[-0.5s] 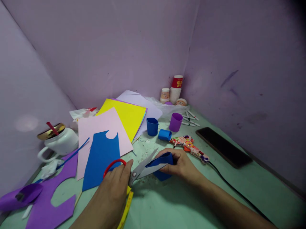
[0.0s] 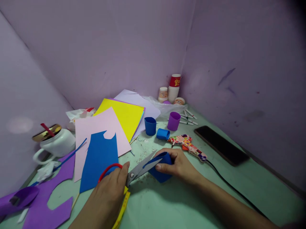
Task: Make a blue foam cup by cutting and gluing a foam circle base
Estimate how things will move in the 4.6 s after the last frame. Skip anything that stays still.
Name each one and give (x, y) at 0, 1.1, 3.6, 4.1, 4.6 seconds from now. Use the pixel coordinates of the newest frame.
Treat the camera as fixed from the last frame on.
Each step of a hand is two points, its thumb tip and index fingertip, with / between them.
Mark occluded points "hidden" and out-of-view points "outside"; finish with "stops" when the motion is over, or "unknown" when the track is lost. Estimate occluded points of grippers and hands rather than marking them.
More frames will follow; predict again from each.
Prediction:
scissors with red and yellow handles: (131, 176) (131, 177) (90, 164) stops
blue foam tube with trimmed rim: (162, 168) (160, 175) (157, 167) (147, 177) (159, 177)
left hand: (115, 186)/(129, 166) (120, 185)/(131, 167) (158, 183)/(146, 154) (131, 158)/(143, 155) (132, 155)/(137, 152)
right hand: (155, 169)/(153, 161) (153, 174)/(151, 169) (161, 176)/(152, 149) (147, 191)/(146, 158) (158, 196)/(149, 160)

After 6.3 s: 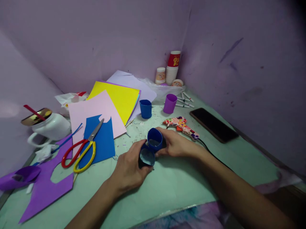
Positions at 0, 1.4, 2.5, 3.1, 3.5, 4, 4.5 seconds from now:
blue foam tube with trimmed rim: (155, 139) (153, 135) (154, 132) (148, 132) (143, 132) (143, 130) (142, 129)
blue foam tube: (147, 156) (93, 137) (80, 140) (91, 135) (12, 152) (26, 158) (15, 163)
left hand: (151, 164)/(148, 140) (100, 137)/(82, 123) (98, 146)/(103, 140) (89, 148)/(100, 140) (18, 160)/(34, 154) (27, 155)/(30, 160) (115, 148)/(110, 154)
right hand: (155, 155)/(152, 139) (155, 126)/(147, 136) (147, 139)/(151, 130) unknown

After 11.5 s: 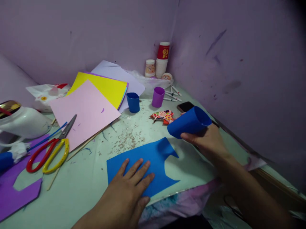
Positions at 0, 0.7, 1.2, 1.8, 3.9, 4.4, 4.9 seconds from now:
blue foam tube with trimmed rim: (189, 124) (167, 145) (165, 143) (165, 143) (165, 143) (165, 143) (76, 101)
blue foam sheet with cutout: (143, 167) (146, 175) stops
small printed paper cup: (167, 78) (167, 78) (167, 78) (167, 78) (164, 76) (160, 67) (140, 121)
left hand: (147, 196)/(158, 175) (161, 182)/(162, 166) (159, 182)/(161, 167) (163, 145)/(162, 120) unknown
right hand: (175, 134)/(178, 122) (161, 156)/(162, 141) (171, 163)/(167, 125) (178, 150)/(174, 133) (163, 67)/(163, 66) (167, 53)/(163, 52) (153, 123)/(142, 125)

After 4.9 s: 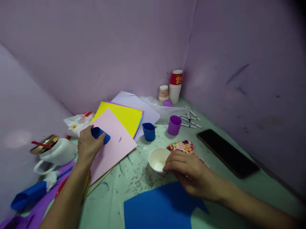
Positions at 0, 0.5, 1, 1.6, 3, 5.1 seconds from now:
blue foam tube with trimmed rim: (100, 135) (118, 161) (138, 156) (147, 154) (167, 200) (204, 217)
small printed paper cup: (160, 162) (187, 182) (190, 192) (193, 195) (198, 115) (196, 108)
left hand: (105, 131)/(95, 125) (126, 171)/(116, 148) (130, 193)/(117, 174) (133, 193)/(123, 172) (185, 213)/(191, 188) unknown
right hand: (175, 168)/(163, 173) (213, 202)/(199, 209) (209, 214)/(200, 228) (211, 218)/outside (205, 117)/(201, 117) (193, 208)/(177, 176)

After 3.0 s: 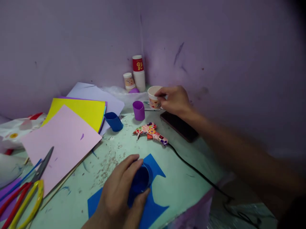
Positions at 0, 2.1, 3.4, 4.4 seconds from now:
blue foam tube with trimmed rim: (140, 181) (150, 165) (157, 167) (155, 172)
right hand: (159, 98)/(154, 97) (150, 178)/(136, 156) (142, 169)/(139, 159) (142, 184)/(140, 158)

